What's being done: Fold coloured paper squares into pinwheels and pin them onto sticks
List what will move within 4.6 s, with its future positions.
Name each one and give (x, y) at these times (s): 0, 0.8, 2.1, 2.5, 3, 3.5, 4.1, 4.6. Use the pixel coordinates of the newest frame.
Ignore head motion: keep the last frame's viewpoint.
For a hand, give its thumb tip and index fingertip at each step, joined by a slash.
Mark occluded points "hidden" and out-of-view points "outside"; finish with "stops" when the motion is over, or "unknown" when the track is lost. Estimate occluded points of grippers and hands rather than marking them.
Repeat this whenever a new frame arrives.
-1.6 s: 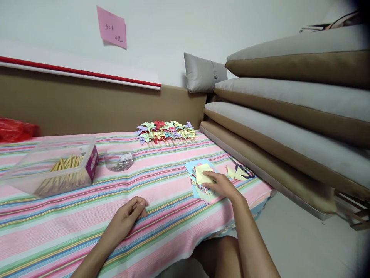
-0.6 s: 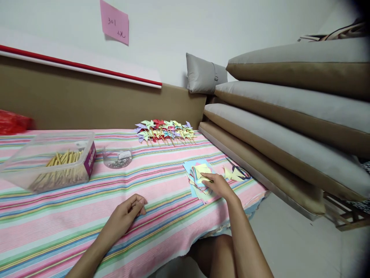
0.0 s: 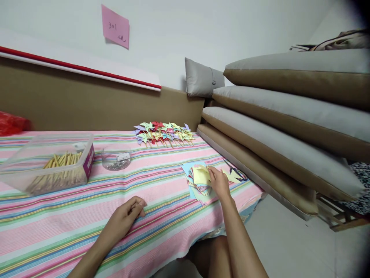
pale yellow pinwheel paper: (202, 175) (124, 194) (124, 185) (124, 186) (125, 187) (129, 199) (134, 184) (135, 184)
left hand: (144, 203)/(146, 208) (125, 189)/(134, 187) (128, 191)/(133, 194) (127, 191)/(127, 207) (127, 191)/(128, 184) (126, 201)/(124, 179) (129, 191)/(132, 192) (128, 191)/(132, 190)
right hand: (208, 169)/(206, 168) (131, 180)/(129, 184) (132, 190)/(132, 192) (131, 191)/(132, 193) (133, 187)/(147, 174) (128, 197)/(126, 199) (135, 186)/(134, 181) (136, 184)/(134, 181)

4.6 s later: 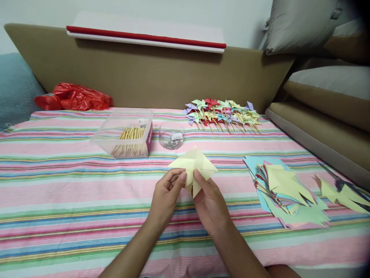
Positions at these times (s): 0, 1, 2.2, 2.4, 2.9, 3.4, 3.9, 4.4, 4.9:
pale yellow pinwheel paper: (194, 168) (188, 170) (181, 167) (181, 167) (182, 167) (182, 168) (184, 168) (186, 172) (187, 176)
left hand: (186, 174)/(189, 173) (185, 174)/(184, 178) (180, 171)/(179, 177) (181, 171)/(179, 177) (181, 171)/(180, 178) (182, 172)/(180, 179) (185, 174)/(181, 169) (185, 178)/(175, 157) (186, 179)/(180, 161)
right hand: (196, 169)/(192, 163) (190, 172)/(188, 169) (188, 177)/(188, 178) (190, 177)/(189, 178) (189, 177)/(191, 179) (188, 177)/(191, 180) (188, 177)/(199, 174) (190, 178)/(188, 171) (186, 182)/(184, 175)

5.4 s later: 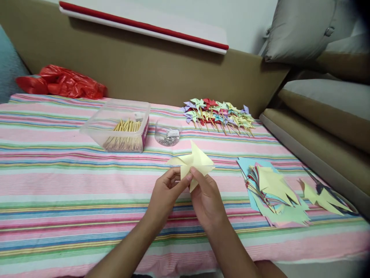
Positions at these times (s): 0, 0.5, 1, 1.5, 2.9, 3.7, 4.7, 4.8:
pale yellow pinwheel paper: (193, 164) (185, 168) (169, 164) (176, 166) (177, 165) (182, 169) (192, 167) (189, 167)
left hand: (192, 176)/(193, 171) (182, 169)/(182, 176) (168, 161)/(169, 169) (176, 166)/(174, 176) (176, 167)/(174, 176) (180, 170)/(174, 181) (185, 176)/(182, 165) (189, 176)/(186, 168)
right hand: (192, 168)/(190, 163) (184, 170)/(182, 166) (183, 182)/(177, 177) (187, 173)/(186, 174) (179, 177)/(183, 176) (195, 170)/(200, 156) (194, 168)/(191, 163) (191, 169)/(188, 164)

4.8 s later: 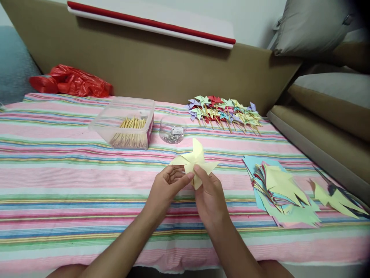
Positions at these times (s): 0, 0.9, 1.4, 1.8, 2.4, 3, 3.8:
pale yellow pinwheel paper: (194, 164) (172, 160) (177, 164) (183, 165) (185, 166) (186, 166) (179, 167)
left hand: (194, 173)/(190, 165) (170, 157)/(169, 166) (176, 161)/(173, 172) (184, 166)/(180, 177) (187, 169)/(185, 175) (188, 168)/(183, 178) (179, 169)/(176, 179)
right hand: (196, 166)/(193, 161) (191, 177)/(183, 171) (186, 178)/(181, 180) (191, 171)/(191, 173) (191, 170)/(191, 173) (191, 172)/(191, 173) (182, 179)/(184, 180)

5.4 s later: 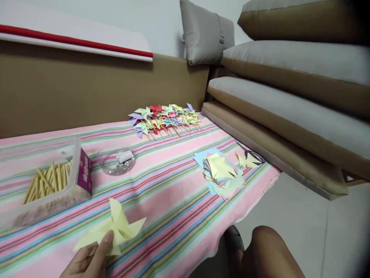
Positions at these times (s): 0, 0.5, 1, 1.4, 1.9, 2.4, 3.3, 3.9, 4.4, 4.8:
pale yellow pinwheel paper: hidden (126, 244) (125, 264) outside (139, 227) (136, 224) (138, 221) (137, 222) (134, 222) (111, 215)

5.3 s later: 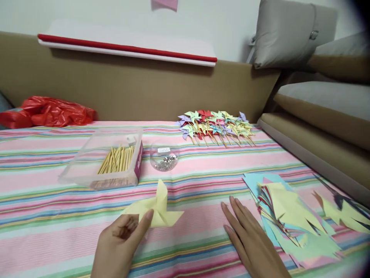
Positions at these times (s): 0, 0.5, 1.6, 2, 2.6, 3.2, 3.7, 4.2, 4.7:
pale yellow pinwheel paper: (156, 210) (150, 212) (175, 201) (179, 201) (188, 206) (189, 207) (190, 206) (191, 206) (189, 210)
small metal pin: (216, 192) (217, 197) (224, 205) (209, 199) (190, 215) (191, 215) (191, 211) (190, 210) (187, 212)
left hand: (152, 213)/(138, 234) (145, 214)/(130, 234) (174, 206)/(171, 212) (179, 203)/(173, 215) (191, 211)/(187, 214) (191, 213)/(188, 214) (191, 218)/(192, 207) (190, 218)/(190, 210) (186, 215)/(180, 226)
right hand: (229, 232)/(223, 207) (229, 207)/(217, 199) (225, 204)/(232, 208) (212, 198)/(209, 196) (195, 215)/(191, 217) (196, 215)/(192, 218) (196, 212)/(195, 213) (195, 210)/(202, 189) (191, 213)/(191, 215)

